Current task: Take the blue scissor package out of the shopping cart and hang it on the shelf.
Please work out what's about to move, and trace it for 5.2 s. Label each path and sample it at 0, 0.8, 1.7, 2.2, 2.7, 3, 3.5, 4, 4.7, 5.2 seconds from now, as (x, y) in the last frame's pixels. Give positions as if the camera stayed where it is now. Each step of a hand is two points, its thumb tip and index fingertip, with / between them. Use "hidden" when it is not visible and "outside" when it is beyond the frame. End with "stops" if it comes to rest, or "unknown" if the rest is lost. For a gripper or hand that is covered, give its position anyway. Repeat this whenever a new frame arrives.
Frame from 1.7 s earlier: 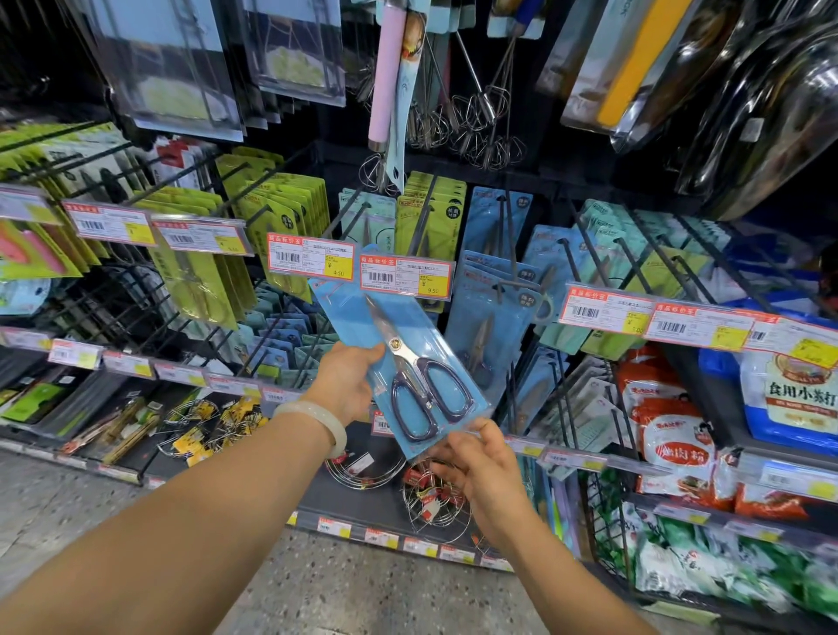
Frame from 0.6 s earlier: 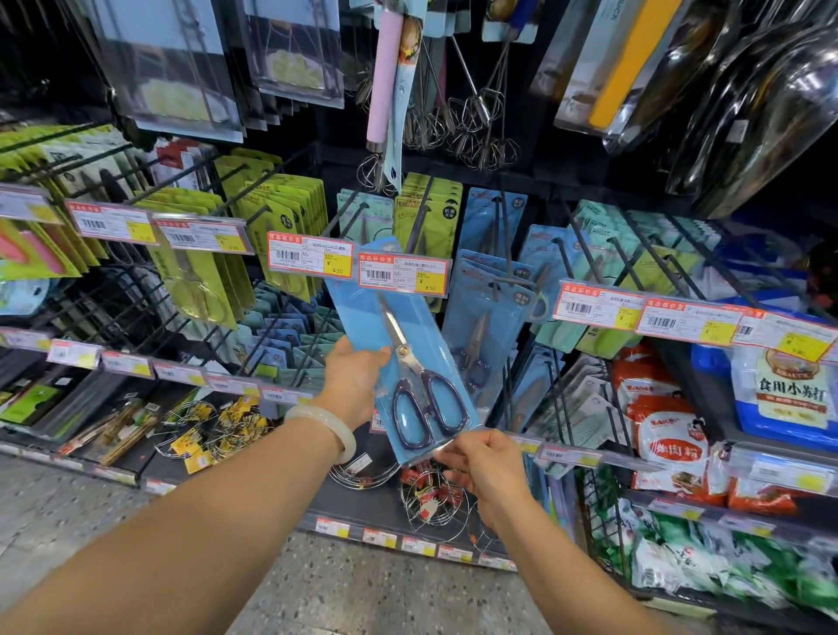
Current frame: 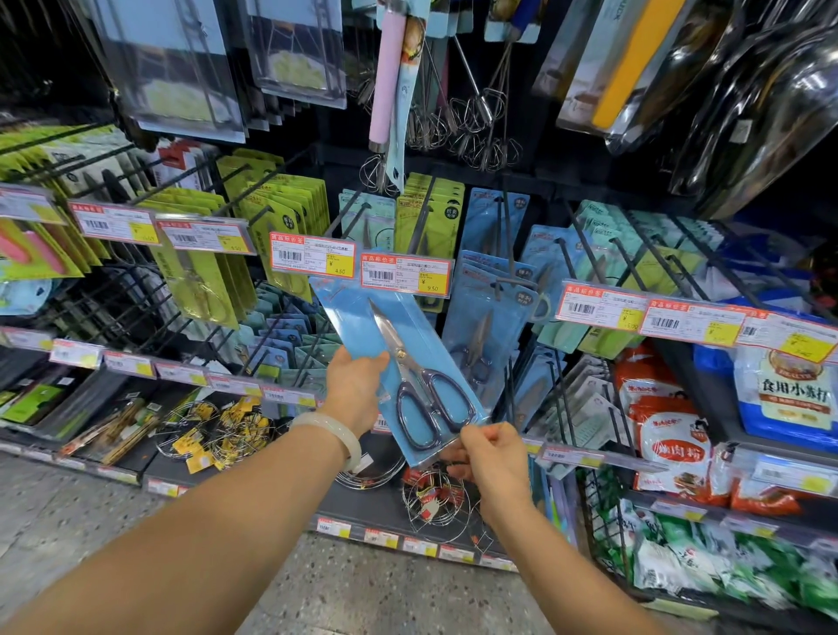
blue scissor package: (399, 356) (398, 352) (461, 397) (483, 383) (480, 343) (480, 343) hidden hidden hidden hidden
left hand: (389, 357)/(383, 342) (385, 351)/(386, 347) (447, 375)/(446, 381) (454, 359)/(447, 365) (467, 376)/(438, 374) (561, 468)/(567, 406) outside outside outside outside
right hand: (462, 433)/(469, 433) (449, 433)/(453, 419) (490, 399)/(493, 396) (510, 380)/(514, 378) (517, 378)/(536, 373) (578, 472)/(612, 436) outside outside outside outside

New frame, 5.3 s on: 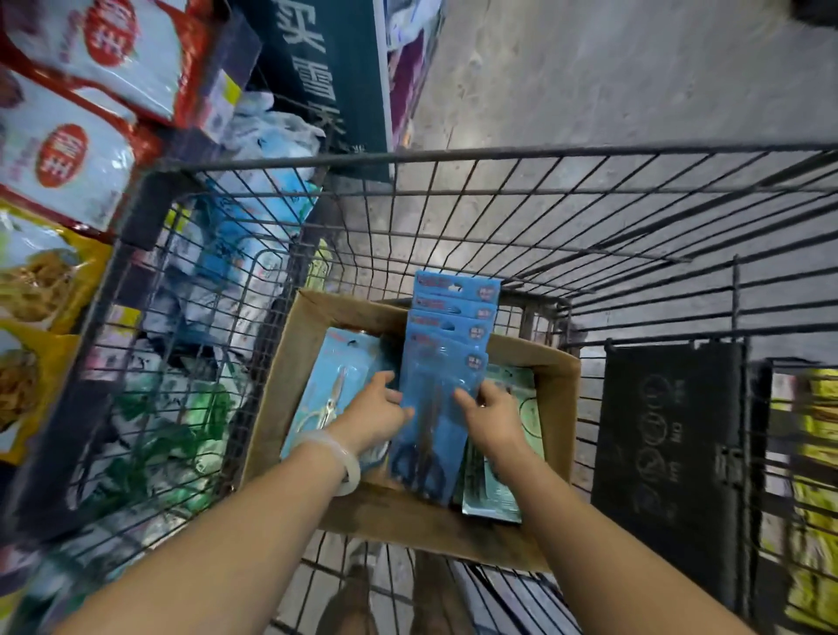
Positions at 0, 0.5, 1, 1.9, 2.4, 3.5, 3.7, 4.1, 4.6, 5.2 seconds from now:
blue scissor package: (433, 416) (403, 350) (360, 340) (264, 309) (77, 265) (139, 258) (163, 261) (196, 262) (214, 276) (335, 351)
left hand: (414, 409)/(389, 377) (381, 350)/(393, 360) (341, 344)/(353, 349) (267, 325)/(280, 320) (125, 261)/(176, 273) (197, 290)/(222, 276) (208, 289)/(233, 285) (233, 282)/(244, 282) (238, 281)/(259, 283) (312, 328)/(320, 345)
right hand: (455, 389)/(455, 388) (447, 304)/(442, 315) (382, 358)/(390, 378) (332, 497)/(342, 487) (242, 505)/(229, 493) (299, 477)/(306, 497) (294, 485)/(302, 502) (310, 479)/(320, 488) (323, 475)/(324, 432) (383, 364)/(381, 363)

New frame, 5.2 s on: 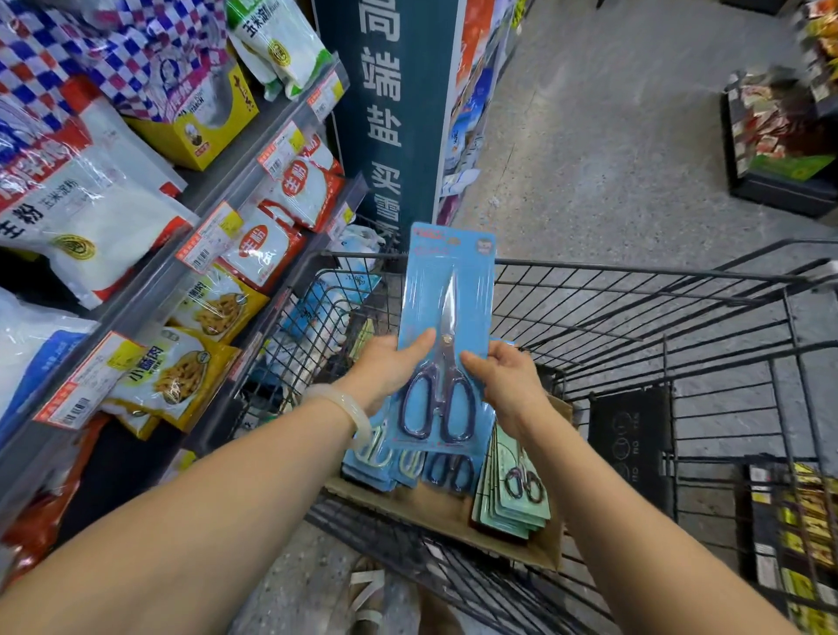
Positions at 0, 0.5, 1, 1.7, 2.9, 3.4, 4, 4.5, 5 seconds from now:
blue scissor package: (445, 338) (386, 393) (401, 400) (314, 386) hidden hidden hidden hidden hidden
blue scissor package: (458, 452) (465, 418) (470, 416) (395, 342) hidden hidden hidden hidden hidden
left hand: (430, 330)/(425, 346) (373, 398)/(377, 400) (386, 411)/(387, 411) (293, 396)/(314, 373) unknown
right hand: (460, 354)/(462, 351) (475, 423)/(485, 424) (480, 415)/(485, 415) (414, 295)/(409, 299) unknown

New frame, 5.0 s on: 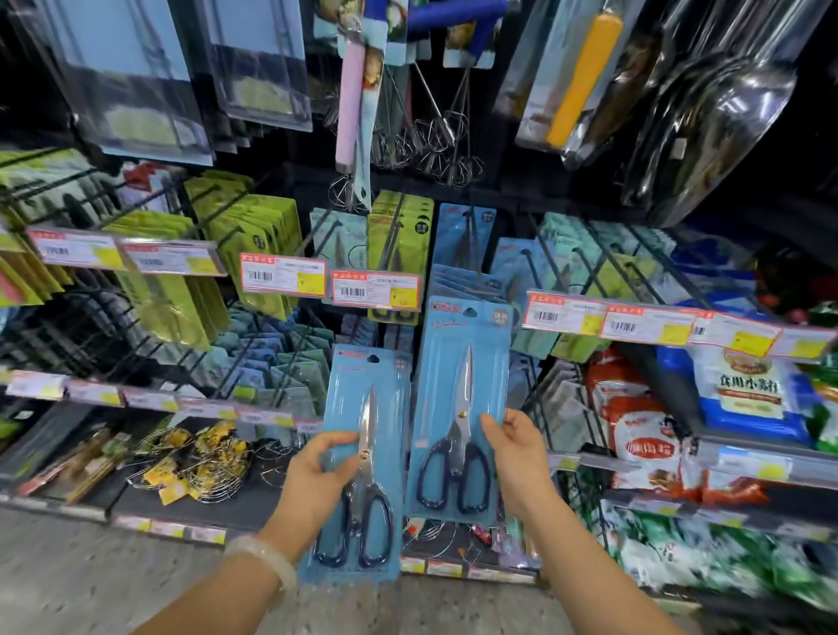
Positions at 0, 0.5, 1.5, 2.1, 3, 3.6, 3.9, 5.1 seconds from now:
blue scissor package: (363, 461) (358, 446) (432, 444) (455, 370) (500, 395) hidden hidden hidden
blue scissor package: (461, 408) (459, 376) (460, 331) hidden hidden hidden hidden hidden
left hand: (361, 457)/(361, 442) (355, 454)/(322, 433) (406, 454)/(407, 448) (438, 368)/(432, 380) (807, 586)/(805, 516) outside outside outside
right hand: (479, 414)/(483, 421) (467, 375)/(477, 381) (450, 436)/(451, 434) (476, 352)/(478, 366) (830, 622)/outside outside outside outside

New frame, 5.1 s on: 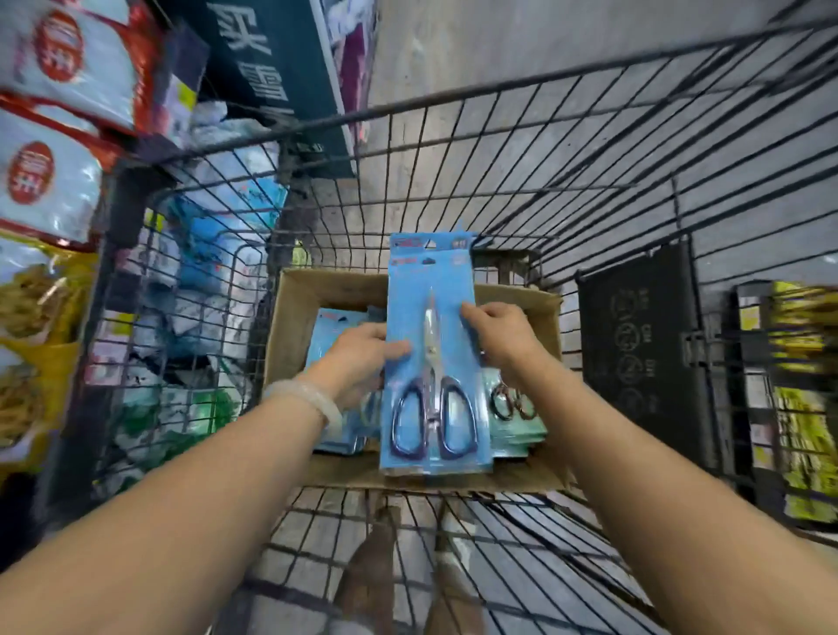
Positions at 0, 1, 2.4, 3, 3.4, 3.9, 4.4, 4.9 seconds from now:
blue scissor package: (433, 360) (342, 280) (320, 329) (261, 359) (179, 506) hidden hidden hidden
blue scissor package: (432, 245) (432, 245) (432, 245) (417, 314) (294, 409) hidden hidden hidden
left hand: (411, 346)/(417, 338) (331, 295)/(325, 279) (300, 323)/(311, 318) (251, 358)/(216, 314) (170, 404)/(223, 421) unknown
right hand: (458, 302)/(462, 322) (394, 400)/(390, 366) (442, 350)/(455, 329) (437, 300)/(427, 300) (284, 367)/(293, 364) unknown

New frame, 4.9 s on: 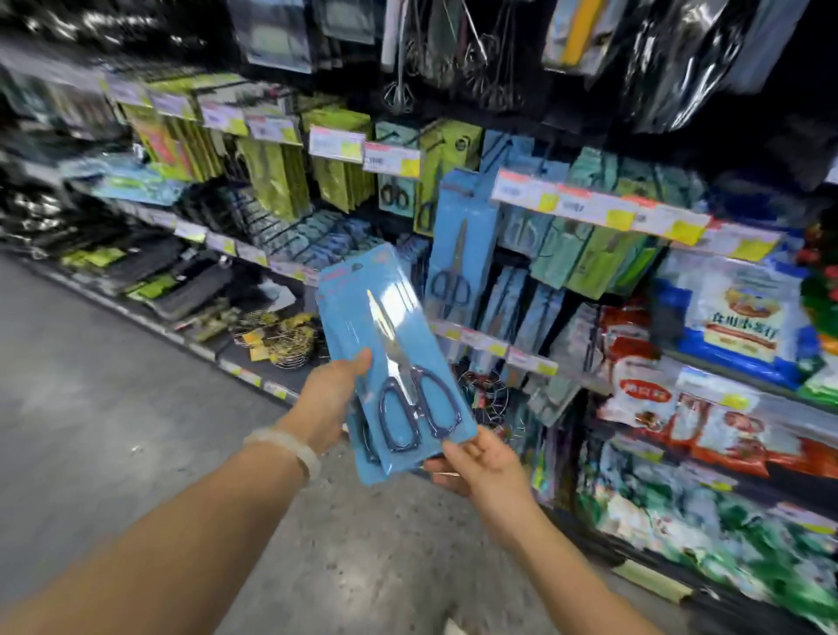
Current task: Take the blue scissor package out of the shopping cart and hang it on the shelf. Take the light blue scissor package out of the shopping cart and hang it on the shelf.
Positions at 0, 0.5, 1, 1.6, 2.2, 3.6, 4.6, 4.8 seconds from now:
blue scissor package: (363, 432) (337, 351) (378, 288) (375, 273) (420, 276) (471, 267) hidden hidden
blue scissor package: (395, 356) (382, 329) (441, 281) (448, 262) (464, 201) hidden hidden hidden
left hand: (371, 348)/(376, 361) (368, 320)/(369, 335) (376, 286)/(359, 253) (369, 263)/(372, 262) (410, 277)/(412, 266) (462, 314)/(447, 301) outside outside
right hand: (440, 450)/(438, 439) (395, 336)/(394, 335) (451, 291)/(449, 288) (457, 255)/(467, 277) (435, 282)/(440, 270) (499, 322)/(522, 317) outside outside

